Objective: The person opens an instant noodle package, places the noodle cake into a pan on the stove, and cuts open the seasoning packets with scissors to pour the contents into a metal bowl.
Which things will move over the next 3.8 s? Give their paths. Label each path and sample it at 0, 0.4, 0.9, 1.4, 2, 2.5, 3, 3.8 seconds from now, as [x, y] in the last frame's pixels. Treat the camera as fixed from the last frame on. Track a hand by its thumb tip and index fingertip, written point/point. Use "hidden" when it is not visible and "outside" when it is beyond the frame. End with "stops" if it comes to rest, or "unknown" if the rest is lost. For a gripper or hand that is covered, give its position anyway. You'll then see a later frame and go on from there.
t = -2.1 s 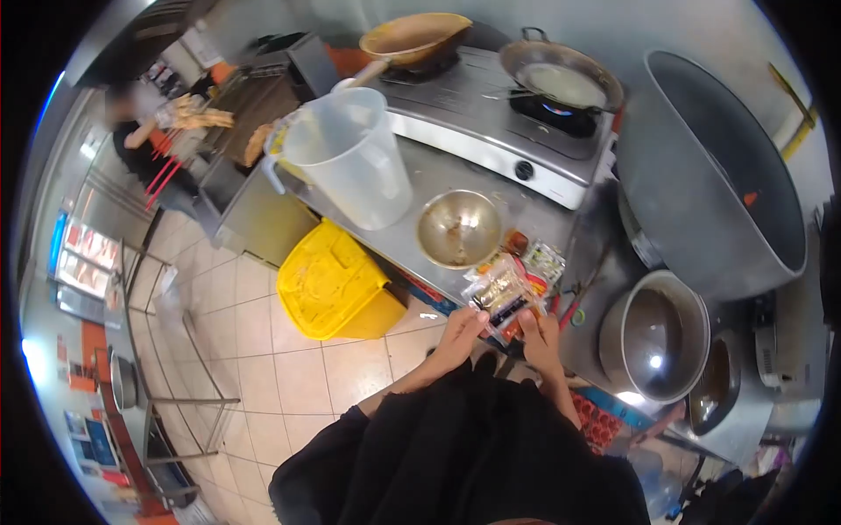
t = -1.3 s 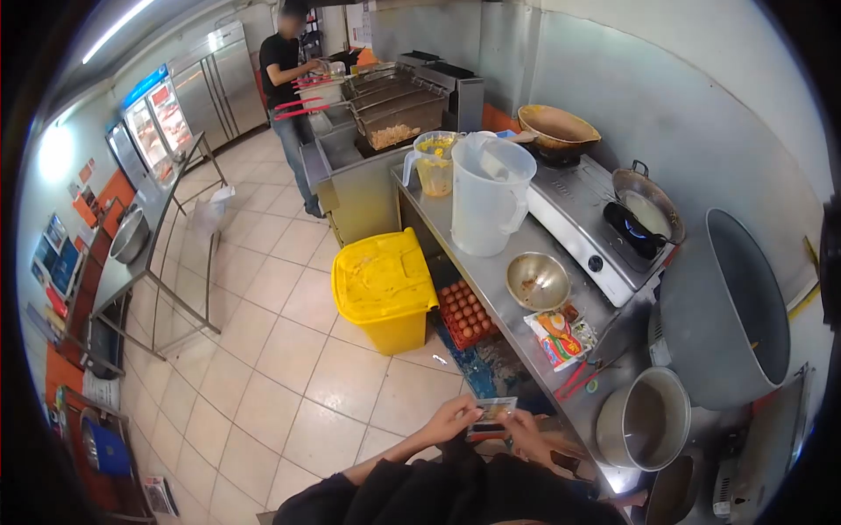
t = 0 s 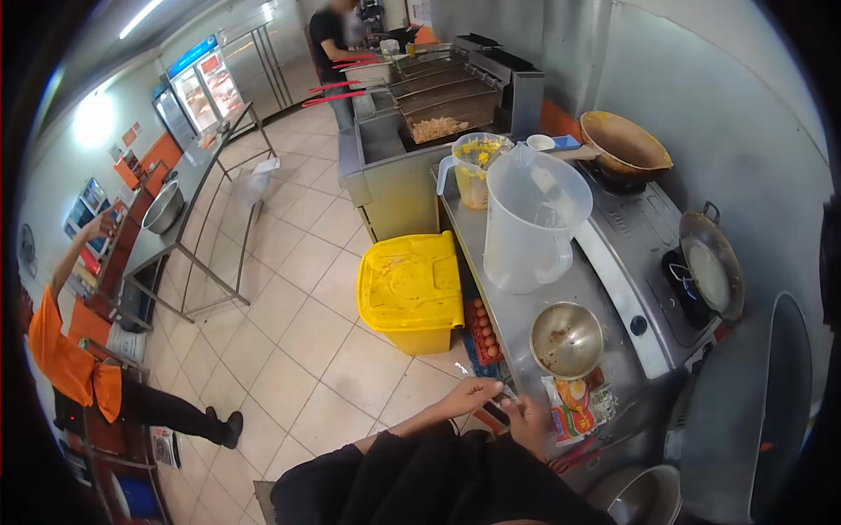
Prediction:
clear seasoning oil and sauce sachet: [501, 403] [522, 389] [533, 385] [538, 395] [546, 415] [540, 407] [545, 415] [543, 415]
left hand: [499, 391]/[500, 400] [520, 378]/[513, 383] [535, 373]/[535, 386] [535, 389]/[527, 396] [548, 408]/[537, 416] [542, 400]/[536, 408] [550, 409]/[546, 420] [550, 406]/[549, 415]
right hand: [504, 402]/[507, 411] [531, 387]/[527, 387] [544, 386]/[532, 393] [545, 401]/[535, 410] [555, 414]/[545, 414] [550, 406]/[538, 407] [556, 414]/[545, 416] [555, 413]/[544, 414]

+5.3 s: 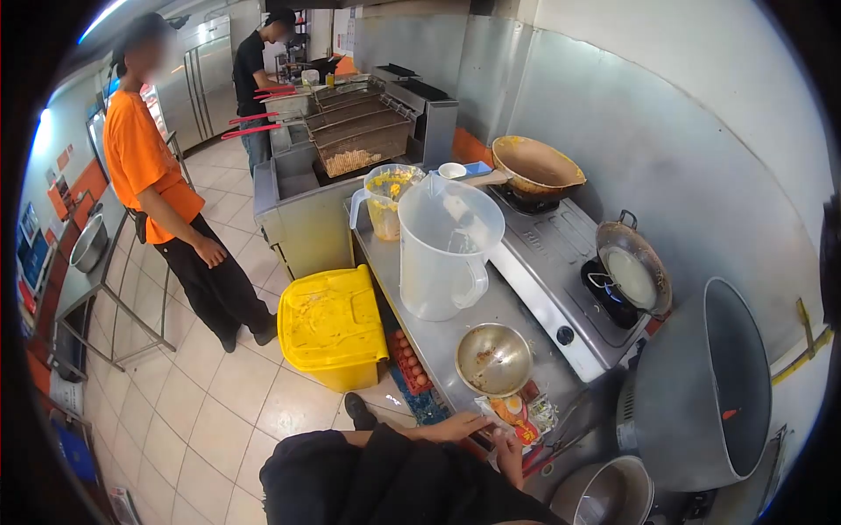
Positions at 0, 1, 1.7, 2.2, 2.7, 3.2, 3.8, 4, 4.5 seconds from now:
clear seasoning oil and sauce sachet: [490, 432] [488, 429] [466, 442] [471, 445] [457, 426] [391, 399] [400, 417] [405, 418] [382, 408]
left hand: [491, 418]/[492, 431] [474, 423]/[469, 426] [469, 430]/[462, 427] [480, 431]/[469, 432] [464, 410]/[457, 410] [402, 382]/[403, 383] [406, 401]/[408, 398] [410, 403]/[411, 400] [383, 398]/[387, 397]
right hand: [499, 430]/[487, 435] [507, 434]/[498, 432] [479, 440]/[478, 436] [486, 440]/[486, 437] [470, 418]/[473, 421] [402, 392]/[409, 395] [408, 412]/[417, 410] [415, 413]/[422, 414] [393, 406]/[398, 405]

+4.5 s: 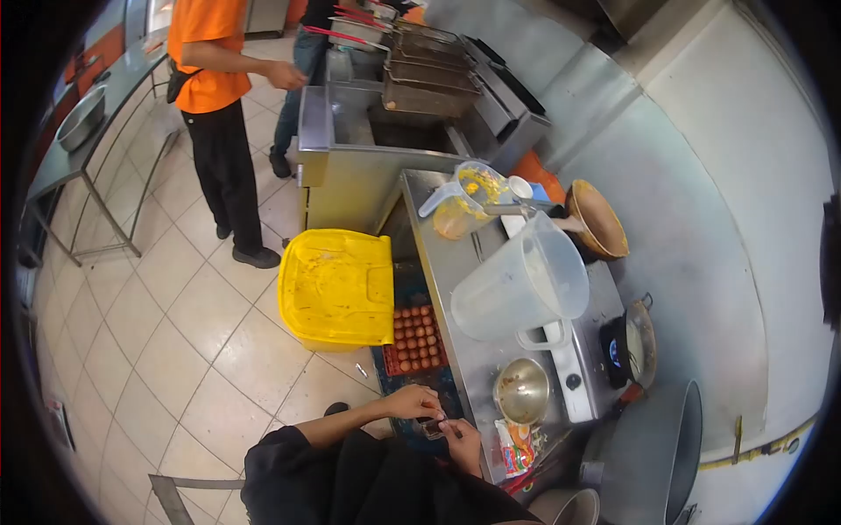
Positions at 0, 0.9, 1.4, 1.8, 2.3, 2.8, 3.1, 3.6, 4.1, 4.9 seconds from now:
clear seasoning oil and sauce sachet: [431, 425] [306, 346] [325, 276] [327, 251] [282, 258] [307, 437] outside [283, 522] [282, 413] [233, 333]
left hand: [439, 419]/[438, 415] [303, 341]/[299, 344] [318, 270]/[317, 275] [320, 239]/[319, 245] [284, 252]/[286, 253] [317, 434]/[319, 429] outside outside/[292, 517] [291, 414]/[296, 409] [231, 324]/[231, 325]
right hand: [442, 425]/[444, 423] [338, 298]/[337, 288] [362, 197]/[367, 190] [333, 244]/[332, 246] [291, 257]/[294, 260] [317, 445]/[313, 445] outside outside/[290, 524] [288, 424]/[288, 425] [242, 331]/[244, 330]

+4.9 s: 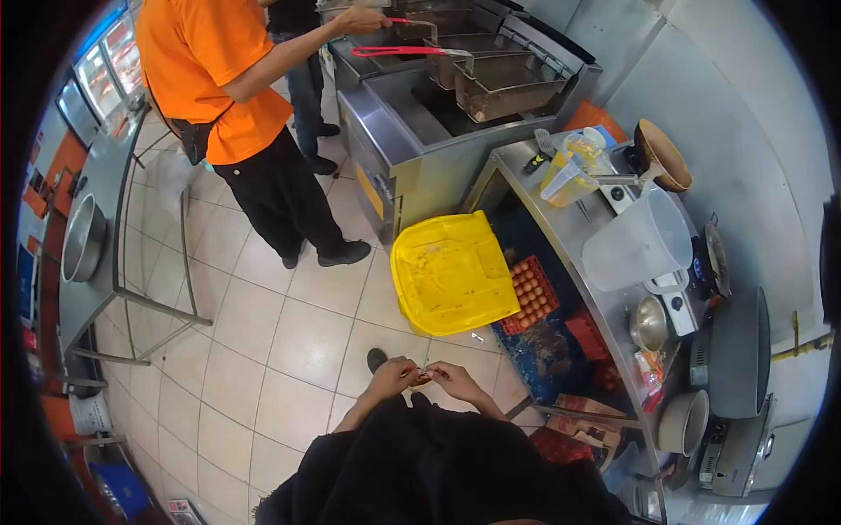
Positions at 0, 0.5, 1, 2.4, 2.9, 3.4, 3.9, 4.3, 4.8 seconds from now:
clear seasoning oil and sauce sachet: [420, 378] [385, 326] [374, 304] [356, 206] [350, 249] [400, 319] [464, 509] outside outside
left hand: [419, 372]/[414, 372] [382, 318]/[380, 318] [369, 300]/[367, 301] [352, 190]/[352, 197] [350, 232]/[351, 239] [412, 304]/[413, 307] [477, 504]/[477, 501] outside outside
right hand: [430, 373]/[428, 369] [395, 325]/[393, 323] [383, 302]/[382, 299] [364, 197]/[367, 201] [358, 254]/[362, 256] [406, 332]/[406, 334] [466, 518]/[460, 515] outside outside

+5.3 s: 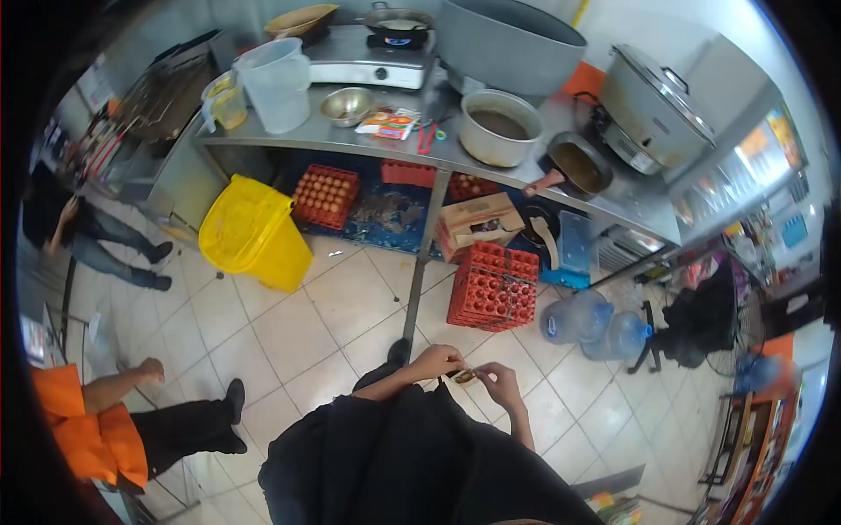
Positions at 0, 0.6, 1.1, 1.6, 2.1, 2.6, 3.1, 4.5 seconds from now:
clear seasoning oil and sauce sachet: [463, 375] [367, 236] [357, 189] [361, 158] [350, 142] [353, 150] [354, 150] [353, 130]
scissors with blue-green handles: [439, 131] [439, 131] [439, 131] [439, 131] [439, 131] [432, 132] [435, 146] [410, 139]
left hand: [464, 370]/[462, 367] [367, 243]/[370, 233] [352, 193]/[351, 187] [359, 160]/[357, 155] [346, 144]/[348, 139] [350, 152]/[353, 147] [351, 152]/[353, 148] [347, 127]/[351, 124]
right hand: [478, 374]/[478, 371] [393, 222]/[393, 222] [419, 159]/[425, 148] [406, 130]/[410, 123] [421, 128]/[439, 120] [424, 139]/[443, 126] [432, 152]/[446, 137] [396, 144]/[404, 137]

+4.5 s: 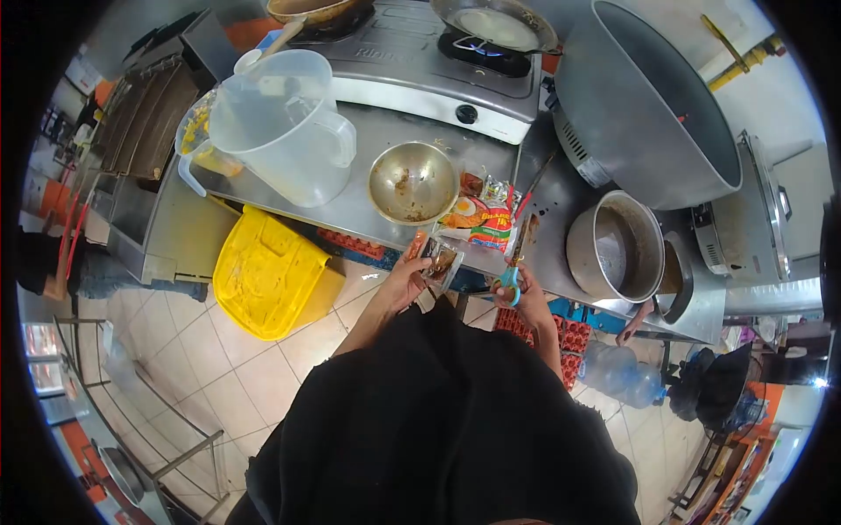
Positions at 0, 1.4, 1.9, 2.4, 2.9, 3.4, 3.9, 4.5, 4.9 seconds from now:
clear seasoning oil and sauce sachet: [436, 259] [420, 245] [423, 247] [424, 252] [423, 253] [429, 255] [430, 254] [453, 251] [466, 246]
scissors with blue-green handles: [514, 266] [467, 273] [472, 274] [471, 277] [472, 277] [477, 275] [474, 266] [486, 258] [499, 250]
left hand: [429, 259]/[430, 237] [421, 246]/[400, 215] [423, 249]/[403, 220] [422, 252]/[407, 223] [420, 252]/[405, 224] [426, 257]/[411, 227] [430, 255]/[408, 227] [455, 255]/[436, 225] [472, 252]/[457, 219]
right hand: [500, 291]/[506, 262] [469, 309]/[471, 252] [475, 314]/[476, 252] [475, 314]/[473, 255] [475, 315]/[473, 253] [485, 311]/[478, 247] [483, 302]/[477, 233] [491, 294]/[489, 225] [501, 281]/[500, 216]

